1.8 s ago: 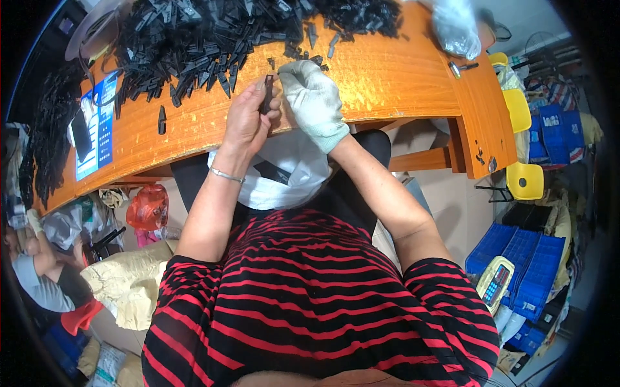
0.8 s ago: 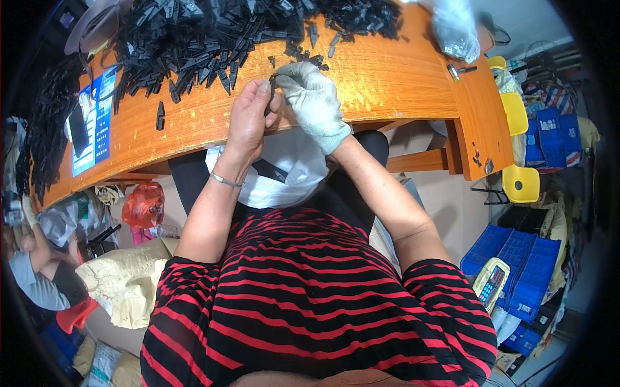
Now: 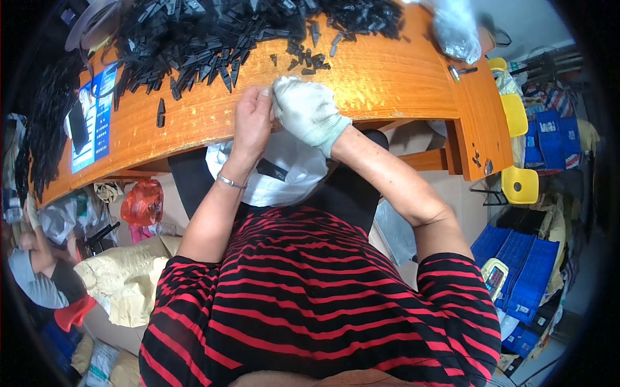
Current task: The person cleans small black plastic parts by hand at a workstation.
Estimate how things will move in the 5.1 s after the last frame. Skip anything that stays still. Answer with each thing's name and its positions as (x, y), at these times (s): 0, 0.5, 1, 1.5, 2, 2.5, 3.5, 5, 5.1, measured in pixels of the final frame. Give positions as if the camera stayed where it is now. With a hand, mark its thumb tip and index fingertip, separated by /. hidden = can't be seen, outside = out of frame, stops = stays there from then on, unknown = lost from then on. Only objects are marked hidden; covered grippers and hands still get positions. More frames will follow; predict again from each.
black tapered plastic part: (272, 101) (277, 93) (282, 118) hidden hidden hidden hidden hidden hidden
black tapered plastic part: (226, 79) (226, 79) (226, 79) (226, 79) (225, 70) (253, 86) (259, 97) (270, 96) (270, 96)
left hand: (268, 89)/(276, 97) (272, 83)/(281, 96) (275, 113)/(285, 123) (247, 131)/(249, 119) (223, 84)/(228, 76) (263, 90)/(259, 87) (252, 90)/(266, 88) (261, 92)/(272, 105) (262, 91)/(273, 104)
right hand: (278, 100)/(285, 97) (280, 93)/(287, 92) (284, 103)/(282, 106) (305, 75)/(304, 69) (299, 88)/(299, 84) (272, 84)/(272, 75) (270, 73)/(274, 71) (268, 95)/(272, 93) (268, 94)/(272, 92)

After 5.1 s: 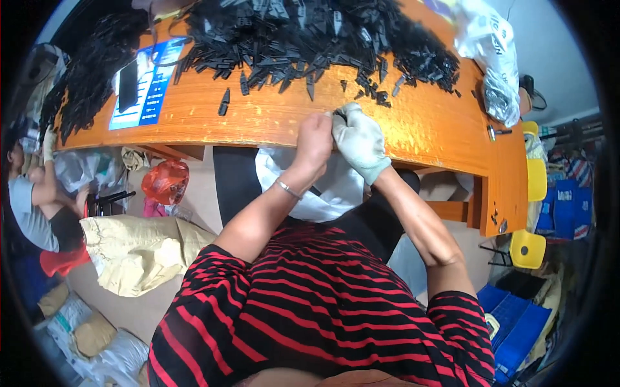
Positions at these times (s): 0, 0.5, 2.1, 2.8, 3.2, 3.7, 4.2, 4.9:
black tapered plastic part: (311, 87) (311, 87) (316, 106) (320, 110) (321, 112) (331, 114) (331, 122) (345, 152)
left hand: (328, 111)/(335, 126) (323, 124)/(329, 133) (312, 99)/(325, 103) (321, 106)/(329, 112) (321, 109)/(329, 119) (327, 103)/(334, 117) (328, 114)/(336, 125) (315, 82)/(310, 73)
right hand: (335, 116)/(338, 115) (357, 108)/(344, 111) (340, 93)/(338, 94) (336, 95)/(332, 94) (328, 110)/(333, 110) (336, 114)/(343, 115) (346, 103)/(339, 110) (334, 82)/(344, 83)

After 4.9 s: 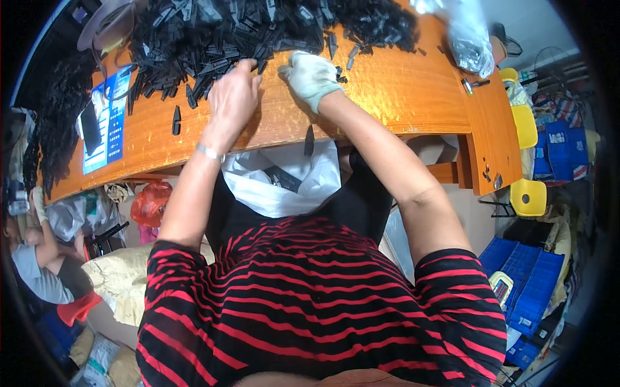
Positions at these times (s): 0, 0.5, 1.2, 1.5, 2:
black tapered plastic part: hidden (253, 64) (270, 100) (271, 100) (271, 115)
left hand: (259, 78)/(252, 69) (256, 72)/(249, 64) (266, 107)/(267, 92) (269, 98)/(267, 84) (267, 95)/(275, 85)
right hand: (281, 71)/(293, 69) (293, 81)/(293, 80) (279, 98)/(281, 96) (277, 101)/(281, 99) (272, 103)/(273, 95)

